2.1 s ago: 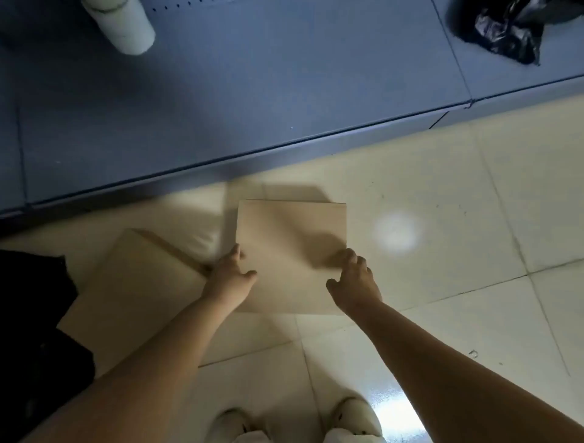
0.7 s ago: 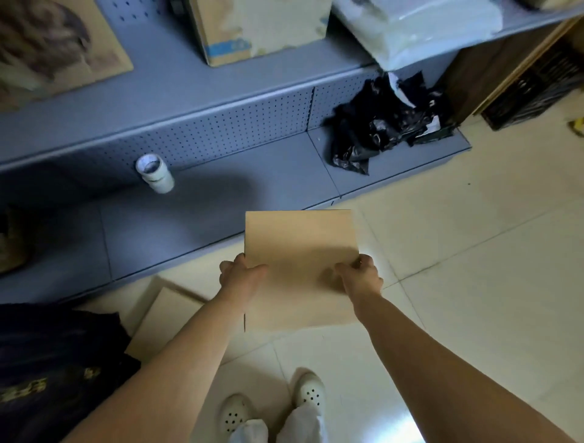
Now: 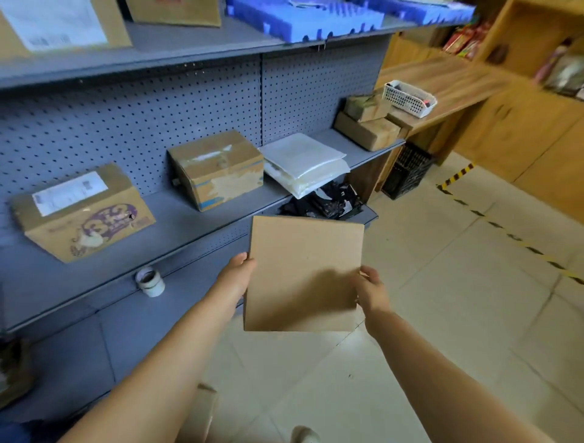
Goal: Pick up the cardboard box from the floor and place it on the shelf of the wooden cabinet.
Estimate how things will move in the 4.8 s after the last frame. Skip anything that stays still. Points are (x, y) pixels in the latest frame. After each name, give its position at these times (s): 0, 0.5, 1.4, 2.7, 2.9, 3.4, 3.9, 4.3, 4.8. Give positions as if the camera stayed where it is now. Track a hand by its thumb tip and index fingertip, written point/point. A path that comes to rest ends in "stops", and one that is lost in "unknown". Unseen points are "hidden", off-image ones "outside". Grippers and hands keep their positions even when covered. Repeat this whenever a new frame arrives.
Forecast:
flat cardboard box labeled 枣庄: (303, 274) (340, 252) (361, 208) (326, 121) (330, 116) (384, 148) outside outside outside
left hand: (260, 256)/(256, 258) (257, 206)/(270, 213) (256, 153)/(269, 166) (296, 184)/(240, 185) (303, 183)/(276, 185) (311, 192)/(286, 166) (481, 171)/(456, 144) outside outside
right hand: (350, 278)/(354, 269) (436, 250)/(419, 251) (483, 214)/(429, 219) (366, 220)/(372, 206) (349, 221)/(358, 211) (506, 205)/(566, 175) outside outside outside

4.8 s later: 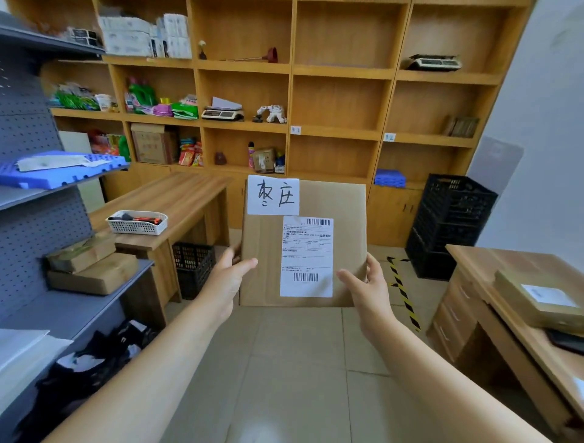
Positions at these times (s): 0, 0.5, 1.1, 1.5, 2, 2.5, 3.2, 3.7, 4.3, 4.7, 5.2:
flat cardboard box labeled 枣庄: (304, 242) (305, 191) (335, 175) (334, 163) (313, 146) (314, 140) (329, 134) (355, 138) (394, 140) (402, 140) (406, 124)
left hand: (255, 258)/(246, 238) (269, 197)/(265, 186) (313, 181)/(304, 171) (323, 174)/(308, 158) (305, 156)/(293, 140) (306, 149)/(300, 136) (322, 141)/(318, 131) (346, 145)/(345, 136) (387, 146)/(384, 137) (395, 147)/(392, 137) (399, 132)/(396, 121)
right hand: (340, 274)/(355, 250) (330, 210)/(344, 196) (348, 190)/(367, 174) (346, 177)/(360, 164) (320, 157)/(333, 148) (321, 150)/(331, 142) (336, 142)/(344, 136) (358, 143)/(368, 139) (400, 146)/(410, 141) (408, 146)/(417, 141) (411, 131)/(420, 125)

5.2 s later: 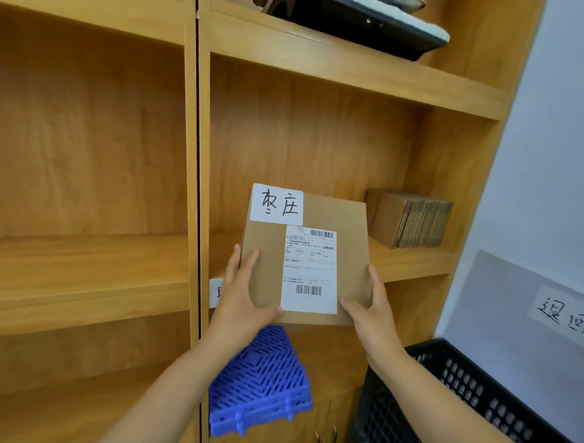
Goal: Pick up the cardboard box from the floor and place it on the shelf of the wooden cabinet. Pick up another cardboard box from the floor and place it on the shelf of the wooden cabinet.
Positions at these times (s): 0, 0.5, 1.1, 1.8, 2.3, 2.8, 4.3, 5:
flat cardboard box labeled 枣庄: (307, 257) (288, 214) (273, 226) (277, 231) (281, 230) (280, 230) hidden hidden
left hand: (282, 309)/(257, 246) (268, 256)/(247, 207) (249, 231)/(253, 219) (266, 234)/(253, 221) (270, 233)/(252, 222) (261, 261)/(254, 229) unknown
right hand: (341, 296)/(369, 261) (321, 247)/(334, 219) (302, 230)/(302, 220) (301, 226)/(298, 220) (297, 232)/(298, 222) (295, 241)/(297, 226) unknown

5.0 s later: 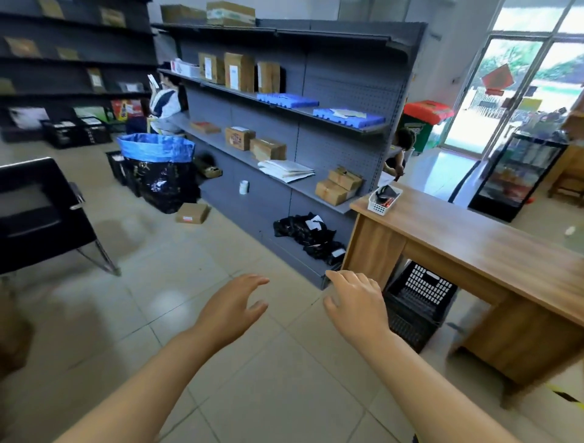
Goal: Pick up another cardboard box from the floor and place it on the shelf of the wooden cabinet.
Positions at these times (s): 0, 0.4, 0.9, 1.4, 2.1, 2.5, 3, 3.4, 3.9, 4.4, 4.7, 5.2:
left hand: (267, 297)/(269, 274) (201, 240)/(205, 225) (175, 202)/(178, 192) (163, 165)/(163, 158) (115, 137)/(116, 133) (124, 133)/(125, 131) (135, 125)/(135, 123) (136, 123)/(137, 121) (147, 127)/(149, 127) (160, 144)/(162, 144) (167, 163)/(169, 163) (176, 194)/(178, 194)
right hand: (331, 295)/(328, 273) (251, 237)/(255, 224) (218, 198)/(222, 188) (201, 160)/(202, 156) (155, 140)/(160, 133) (157, 133)/(161, 128) (162, 124)/(166, 121) (160, 122)/(164, 122) (166, 128)/(170, 127) (178, 146)/(183, 146) (184, 164)/(188, 165) (191, 197)/(194, 197)

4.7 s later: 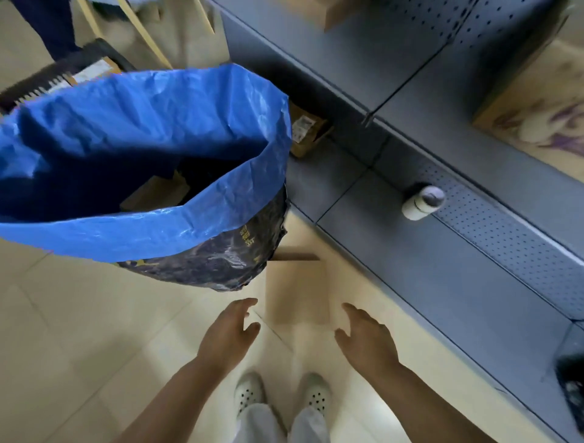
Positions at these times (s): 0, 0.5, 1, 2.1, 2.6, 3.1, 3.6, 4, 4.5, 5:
flat cardboard box labeled 菏泽: (297, 291) (297, 291) (295, 293) (333, 286) (379, 266) outside hidden hidden hidden hidden
left hand: (256, 320)/(255, 297) (271, 301)/(270, 286) (277, 302)/(264, 285) (314, 282)/(299, 264) (321, 245)/(313, 216) outside/(551, 99) unknown
right hand: (337, 324)/(342, 297) (317, 307)/(321, 294) (312, 302)/(325, 287) (363, 299)/(376, 293) (460, 310)/(473, 287) outside unknown

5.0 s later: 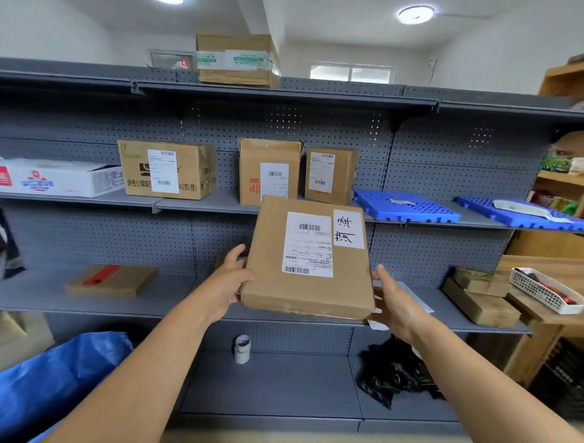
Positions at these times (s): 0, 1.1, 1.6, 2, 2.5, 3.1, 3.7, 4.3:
flat cardboard box labeled 菏泽: (309, 258) (322, 283) (332, 285) (357, 269) (423, 287) outside outside outside
left hand: (255, 278)/(244, 246) (309, 247)/(315, 199) (318, 259)/(341, 230) (331, 245)/(340, 231) (388, 263)/(385, 268) (541, 303)/(544, 287) outside outside
right hand: (375, 267)/(354, 279) (349, 254)/(360, 226) (350, 253)/(354, 215) (414, 247)/(460, 234) (456, 325)/(489, 320) outside outside outside

